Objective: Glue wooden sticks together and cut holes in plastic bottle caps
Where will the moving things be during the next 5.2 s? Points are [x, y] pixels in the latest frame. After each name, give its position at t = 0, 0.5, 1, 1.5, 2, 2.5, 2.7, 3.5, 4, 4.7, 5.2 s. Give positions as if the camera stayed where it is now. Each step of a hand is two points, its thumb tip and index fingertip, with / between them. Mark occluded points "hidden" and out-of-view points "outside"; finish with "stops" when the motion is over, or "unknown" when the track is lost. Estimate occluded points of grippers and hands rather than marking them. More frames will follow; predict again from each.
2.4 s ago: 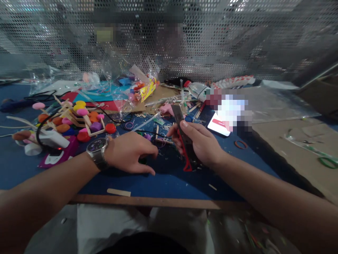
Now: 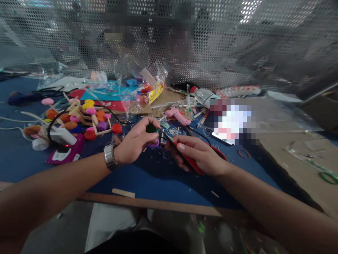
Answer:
red and black utility knife: [183, 153] [183, 142] [182, 133] [201, 125] [193, 133] [179, 158] [179, 162] [178, 163] stops
green bottle cap: [151, 129] [153, 130] [147, 128] [149, 125] [149, 123] [152, 130] [154, 132] [151, 135] [149, 134] [152, 138] [154, 136]
left hand: [160, 135]/[157, 128] [153, 131]/[156, 125] [149, 135]/[152, 121] [153, 126]/[154, 119] [155, 127]/[157, 116] [163, 141]/[163, 130] [166, 141]/[162, 135] [169, 152]/[157, 138] [169, 149]/[155, 136] [167, 148]/[159, 141] [167, 148]/[161, 139]
right hand: [176, 146]/[173, 151] [165, 150]/[172, 143] [162, 136]/[174, 131] [180, 123]/[190, 123] [193, 122]/[182, 128] [169, 146]/[166, 149] [166, 151]/[167, 153] [166, 156]/[168, 155] [166, 156]/[168, 156] [166, 155]/[167, 157] [165, 155]/[164, 156]

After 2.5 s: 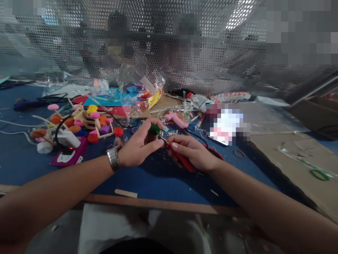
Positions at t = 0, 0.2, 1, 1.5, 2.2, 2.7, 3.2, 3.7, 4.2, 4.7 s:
red and black utility knife: [180, 156] [179, 159] [179, 160] stops
left hand: [164, 141]/[163, 131] [167, 141]/[163, 135] [170, 151]/[159, 138] [170, 147]/[157, 136] [168, 146]/[160, 141] [168, 147]/[162, 139] [169, 147]/[160, 137] [168, 147]/[161, 139] [169, 148]/[160, 140] [171, 149]/[156, 137]
right hand: [169, 145]/[167, 149] [168, 149]/[168, 153] [167, 154]/[169, 155] stops

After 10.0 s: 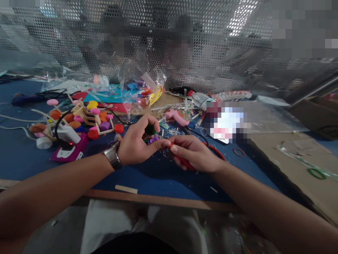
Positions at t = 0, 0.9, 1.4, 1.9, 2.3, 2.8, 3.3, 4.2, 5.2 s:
red and black utility knife: [180, 157] [179, 157] [178, 156] [177, 156] [180, 152] [179, 146] [178, 149] [180, 152] [187, 157]
left hand: [173, 146]/[158, 132] [173, 146]/[159, 130] [172, 141]/[159, 128] [173, 144]/[158, 129] [161, 136]/[158, 122] [160, 129]/[161, 124] [165, 130]/[161, 126] [166, 131]/[164, 131] [167, 129]/[164, 126]
right hand: [168, 147]/[168, 153] [167, 146]/[168, 153] [166, 145]/[166, 151] [164, 150]/[165, 151] [170, 143]/[171, 145] [177, 134]/[166, 145] [176, 138]/[167, 152] [170, 139]/[166, 154] [170, 135]/[170, 149]

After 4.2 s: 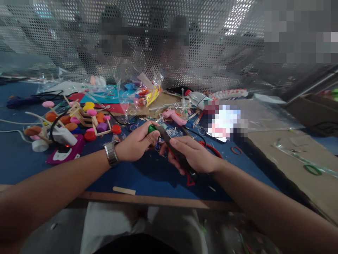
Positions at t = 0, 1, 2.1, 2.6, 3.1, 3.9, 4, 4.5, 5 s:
red and black utility knife: [177, 152] [184, 157] [182, 159] [181, 160] [180, 159] stops
green bottle cap: [152, 129] [152, 127] [151, 122] [153, 125] [153, 123] [155, 127] [155, 126] stops
left hand: [162, 131]/[161, 132] [164, 130]/[161, 126] [161, 122]/[158, 122] [162, 126]/[162, 126] [161, 125]/[161, 124] [162, 129]/[163, 125] [162, 127]/[163, 125] [163, 127]/[163, 125] [161, 124]/[163, 124]

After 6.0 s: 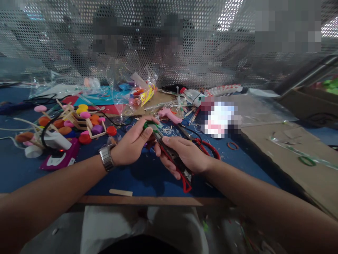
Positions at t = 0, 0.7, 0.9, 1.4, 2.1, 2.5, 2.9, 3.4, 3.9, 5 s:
red and black utility knife: [173, 157] [174, 156] [174, 156] [173, 156] [173, 157] [175, 153] [177, 154] [178, 154] [174, 151] [165, 145]
left hand: [157, 126]/[160, 126] [154, 125]/[160, 122] [155, 124]/[159, 121] [154, 124]/[159, 119] [156, 124]/[160, 120] [152, 122]/[158, 118] [153, 123]/[160, 120] [153, 123]/[154, 120] [154, 126]/[160, 122] [147, 117]/[147, 125]
right hand: [159, 137]/[157, 154] [161, 135]/[158, 151] [162, 134]/[159, 151] [162, 136]/[159, 151] [161, 136]/[158, 152] [163, 133]/[162, 148] [164, 132]/[164, 147] [163, 134]/[164, 150] [161, 135]/[158, 151] [157, 144]/[166, 154]

